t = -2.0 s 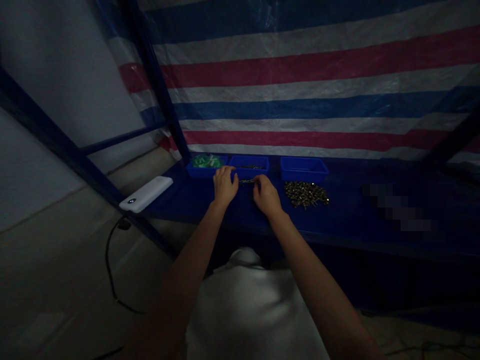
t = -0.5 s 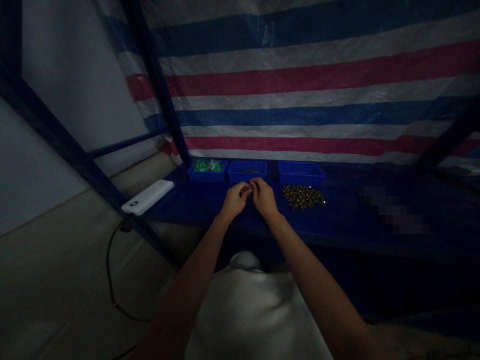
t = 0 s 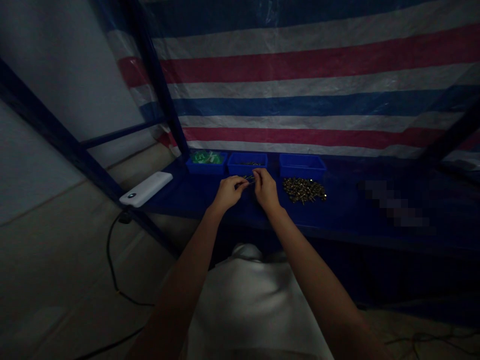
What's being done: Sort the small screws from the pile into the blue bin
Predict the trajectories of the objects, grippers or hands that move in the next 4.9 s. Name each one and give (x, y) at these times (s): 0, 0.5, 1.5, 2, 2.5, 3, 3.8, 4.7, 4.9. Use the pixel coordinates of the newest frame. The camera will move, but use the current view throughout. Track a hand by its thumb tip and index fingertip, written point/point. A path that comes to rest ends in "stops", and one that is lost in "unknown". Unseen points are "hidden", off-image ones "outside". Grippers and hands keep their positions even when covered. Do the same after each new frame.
slim brass-tipped screw: (247, 182) (248, 182) (213, 145) (249, 146) hidden hidden hidden hidden hidden
left hand: (248, 186)/(250, 186) (249, 184)/(249, 185) (229, 158)/(238, 158) (248, 153)/(248, 155) (245, 161)/(242, 166) (247, 178)/(247, 177) (247, 184)/(246, 184) (253, 182)/(253, 180) (252, 181)/(254, 182)

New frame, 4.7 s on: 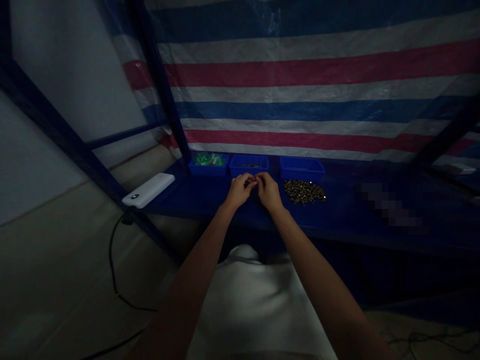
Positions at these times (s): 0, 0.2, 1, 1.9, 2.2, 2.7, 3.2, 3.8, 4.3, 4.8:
slim brass-tipped screw: hidden (256, 180) (246, 167) (240, 155) (248, 150) hidden hidden hidden hidden hidden
left hand: (255, 183)/(256, 181) (255, 182)/(256, 183) (241, 169)/(244, 171) (237, 160)/(240, 161) (247, 153)/(248, 154) (246, 173)/(246, 171) (245, 181)/(248, 182) (254, 177)/(253, 176) (253, 178)/(250, 177) (255, 183)/(256, 181)
right hand: (259, 178)/(255, 179) (262, 176)/(258, 175) (264, 176)/(262, 171) (262, 179)/(259, 174) (261, 179)/(258, 174) (261, 180)/(257, 174) (261, 180)/(256, 175) (255, 179)/(252, 177) (253, 183)/(250, 175) (258, 178)/(257, 176)

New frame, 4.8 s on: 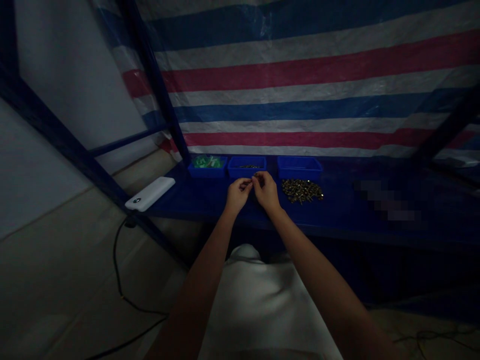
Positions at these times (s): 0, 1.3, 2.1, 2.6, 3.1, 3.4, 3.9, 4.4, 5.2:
slim brass-tipped screw: hidden (232, 158) (242, 164) hidden hidden hidden hidden hidden hidden
slim brass-tipped screw: hidden hidden hidden hidden hidden hidden (246, 186) (242, 170) (242, 155)
left hand: (252, 184)/(253, 182) (236, 167)/(237, 167) (242, 165)/(242, 166) (240, 183)/(242, 183) (249, 182)/(251, 182) (250, 186)/(250, 183) (247, 190)/(247, 189) (242, 174)/(242, 176) (243, 160)/(243, 163)

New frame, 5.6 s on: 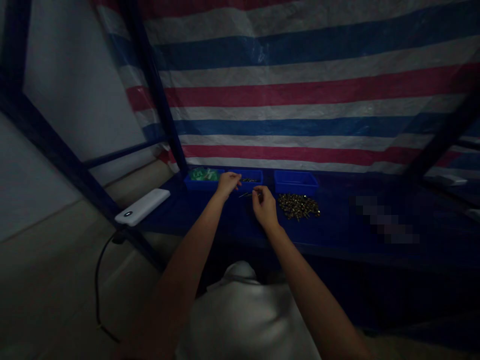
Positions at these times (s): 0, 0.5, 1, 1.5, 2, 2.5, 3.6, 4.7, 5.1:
left hand: (241, 176)/(241, 180) (244, 196)/(246, 188) (240, 196)/(242, 197) (244, 198)/(246, 196) (249, 201)/(250, 202) (249, 202)/(252, 203) (243, 184)/(244, 186) (239, 188)/(240, 188) (240, 189)/(242, 190)

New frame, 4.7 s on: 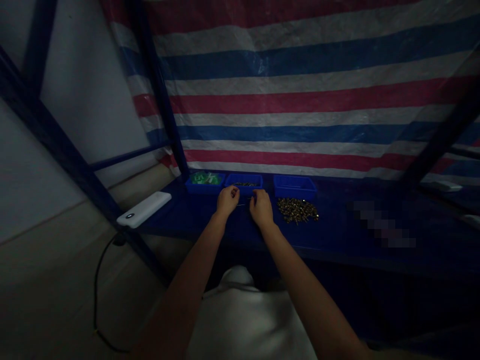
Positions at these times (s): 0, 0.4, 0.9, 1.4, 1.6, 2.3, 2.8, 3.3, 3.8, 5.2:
slim brass-tipped screw: hidden hidden hidden hidden hidden hidden hidden (251, 197) (245, 188) (248, 186)
left hand: (239, 192)/(240, 192) (240, 193)/(242, 194) (244, 196)/(246, 197) (245, 196)/(247, 198) (244, 196)/(246, 197) (249, 199)/(249, 202) (249, 199)/(250, 199) (249, 199)/(251, 199) (246, 192)/(247, 194) (245, 179)/(246, 181)
right hand: (254, 198)/(251, 192) (251, 201)/(248, 199) (255, 201)/(248, 200) (251, 202)/(247, 198) (249, 202)/(246, 197) (244, 204)/(241, 194) (251, 196)/(247, 192) (257, 194)/(254, 196) (260, 193)/(259, 190) (257, 199)/(253, 195)

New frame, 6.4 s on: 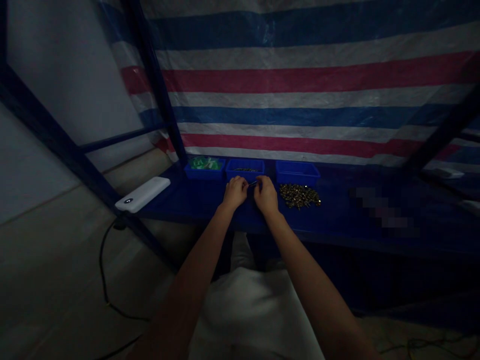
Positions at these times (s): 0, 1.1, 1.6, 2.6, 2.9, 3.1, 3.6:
slim brass-tipped screw: hidden hidden (252, 183) (247, 150) (246, 136) hidden hidden
left hand: (247, 187)/(249, 187) (252, 186)/(254, 187) (252, 186)/(255, 187) (246, 157)/(248, 160) (245, 143)/(246, 147) (244, 154)/(243, 157) (247, 184)/(247, 182)

